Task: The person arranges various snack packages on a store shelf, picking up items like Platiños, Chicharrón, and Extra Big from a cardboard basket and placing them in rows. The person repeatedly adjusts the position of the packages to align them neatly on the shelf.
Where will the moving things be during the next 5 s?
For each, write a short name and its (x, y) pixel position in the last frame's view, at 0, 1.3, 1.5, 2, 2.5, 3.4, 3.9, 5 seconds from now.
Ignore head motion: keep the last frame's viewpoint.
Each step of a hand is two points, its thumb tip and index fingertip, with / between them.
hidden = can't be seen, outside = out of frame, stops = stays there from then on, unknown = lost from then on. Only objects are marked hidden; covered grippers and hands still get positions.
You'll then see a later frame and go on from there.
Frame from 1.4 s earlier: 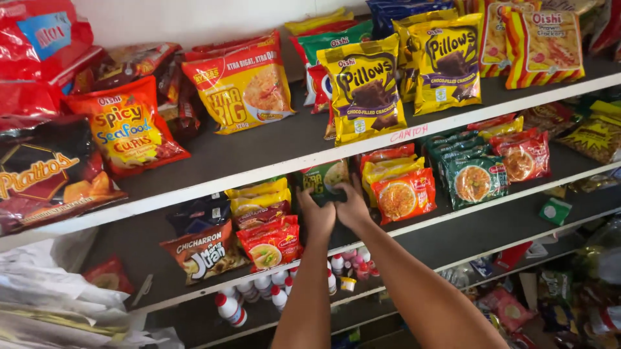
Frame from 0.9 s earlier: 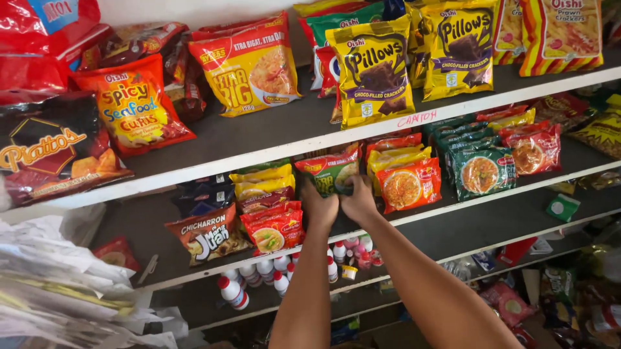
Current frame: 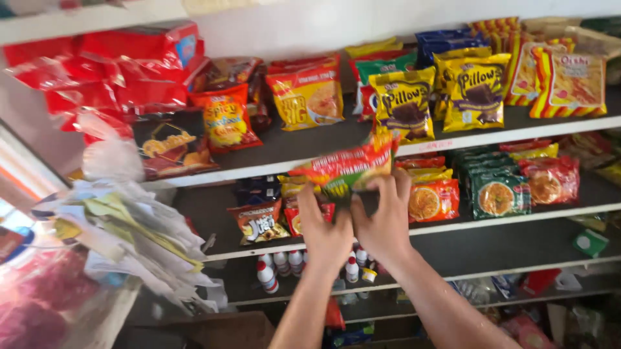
green Xtra Big noodle packet: (347, 169) (305, 105) (304, 104) (296, 100) (296, 104) (325, 123) stops
dark maroon Xtra Big noodle packet: hidden hidden hidden hidden hidden (374, 157) (371, 152) (386, 201)
left hand: (339, 208)/(315, 176) (296, 143)/(284, 112) (298, 143)/(286, 113) (294, 143)/(282, 115) (294, 140)/(286, 118) (369, 192)/(367, 183) (373, 175)/(351, 160) (383, 227)/(349, 200)
right hand: (358, 199)/(371, 185) (321, 133)/(327, 111) (321, 134)/(325, 110) (314, 136)/(317, 114) (314, 132)/(318, 117) (380, 188)/(384, 181) (375, 173)/(383, 162) (387, 228)/(422, 195)

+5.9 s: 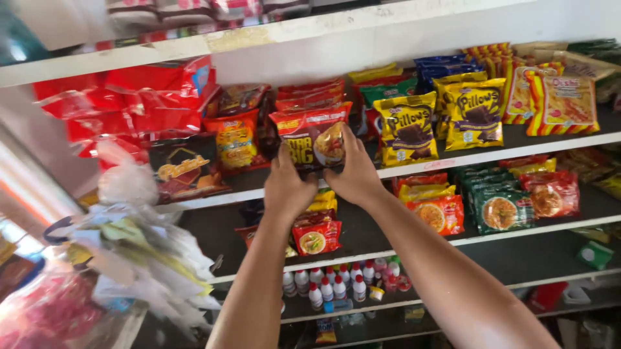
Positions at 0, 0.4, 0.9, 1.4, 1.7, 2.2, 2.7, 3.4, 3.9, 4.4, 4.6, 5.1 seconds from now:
dark maroon Xtra Big noodle packet: (312, 138) (313, 136) (314, 133) (314, 134) (314, 132) (313, 130) hidden hidden hidden hidden hidden (306, 111)
red Xtra Big noodle packet: hidden hidden hidden hidden hidden hidden hidden (371, 168) (372, 168) (376, 175) (384, 187) (389, 212)
left hand: (311, 176)/(279, 139) (301, 156)/(282, 143) (302, 155)/(286, 146) (305, 154)/(290, 148) (305, 152)/(291, 143) (302, 147)/(289, 142) (323, 173)/(317, 161) (368, 184)/(359, 178) (371, 184)/(347, 174) (372, 188)/(360, 175) (382, 197)/(372, 187) (389, 235)/(379, 216)
right hand: (326, 173)/(346, 120) (335, 159)/(347, 118) (337, 156)/(349, 114) (341, 156)/(353, 112) (337, 155)/(352, 114) (336, 152)/(349, 113) unknown

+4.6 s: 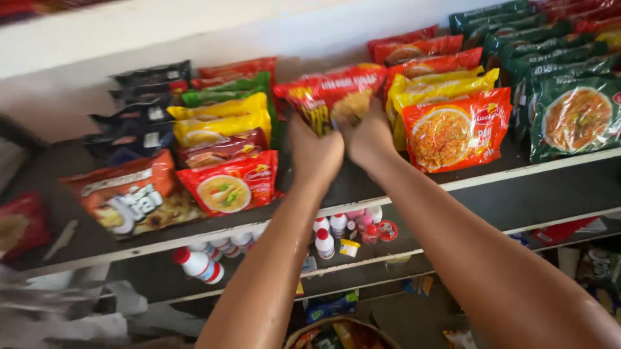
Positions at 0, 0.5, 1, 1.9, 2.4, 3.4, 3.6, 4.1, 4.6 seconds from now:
red Xtra Big noodle packet: (332, 98) (296, 153) hidden outside outside outside outside outside outside
left hand: (332, 118)/(315, 100) (296, 229)/(268, 171) unknown
right hand: (337, 115)/(364, 94) (317, 188)/(355, 147) unknown

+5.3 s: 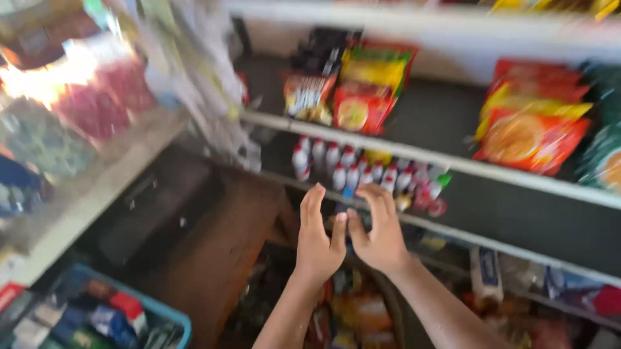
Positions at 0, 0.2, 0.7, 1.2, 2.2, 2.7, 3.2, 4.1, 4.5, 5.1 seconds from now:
left hand: (341, 216)/(320, 190) (332, 246)/(312, 223) (343, 283)/(326, 268) (348, 312)/(337, 301) (347, 312)/(344, 303) (343, 313)/(341, 307) (353, 323)/(354, 314) (335, 307)/(334, 305) (336, 308)/(336, 308) (331, 310)/(333, 303)
right hand: (353, 214)/(361, 193) (342, 237)/(349, 219) (344, 272)/(345, 259) (354, 309)/(352, 299) (352, 319)/(352, 304) (354, 317)/(353, 307) (357, 303)/(359, 300) (366, 309)/(367, 308) (371, 309)/(373, 307) (367, 296)/(368, 300)

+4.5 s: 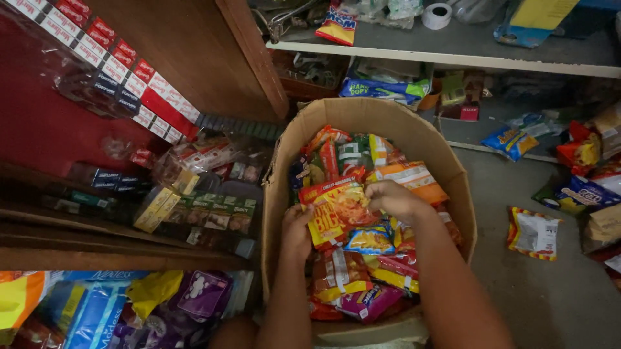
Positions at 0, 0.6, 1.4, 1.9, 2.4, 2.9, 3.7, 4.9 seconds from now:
yellow and red cheesy noodle packet: (337, 208) (337, 210) (338, 212) (338, 212) (331, 220) (333, 217) outside hidden
left hand: (310, 205)/(311, 206) (300, 203)/(306, 196) (322, 210)/(318, 199) (325, 211)/(322, 200) (325, 227)/(324, 216) (329, 220)/(324, 205) outside unknown
right hand: (368, 205)/(371, 201) (362, 182)/(364, 190) (347, 190)/(359, 185) (345, 212)/(348, 203) (342, 221)/(351, 206) (342, 225)/(347, 203) outside unknown

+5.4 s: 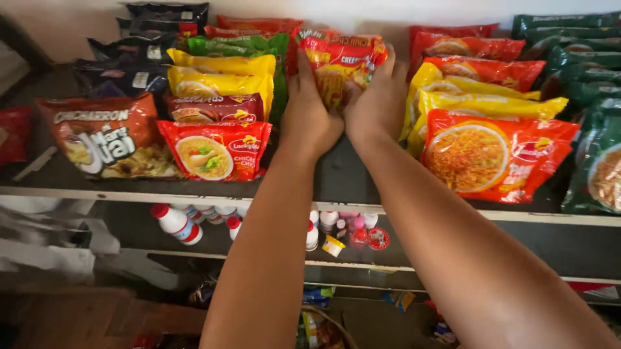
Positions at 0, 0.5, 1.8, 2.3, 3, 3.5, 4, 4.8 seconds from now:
yellow and red cheesy noodle packet: (339, 66) (349, 50) (356, 70) hidden hidden hidden hidden hidden
left hand: (345, 99)/(291, 51) (328, 104)/(324, 75) (331, 110)/(333, 94) (339, 228)/(344, 198) outside outside outside outside
right hand: (350, 89)/(389, 45) (358, 84)/(367, 67) (353, 85)/(355, 73) (352, 195)/(350, 187) outside outside outside outside

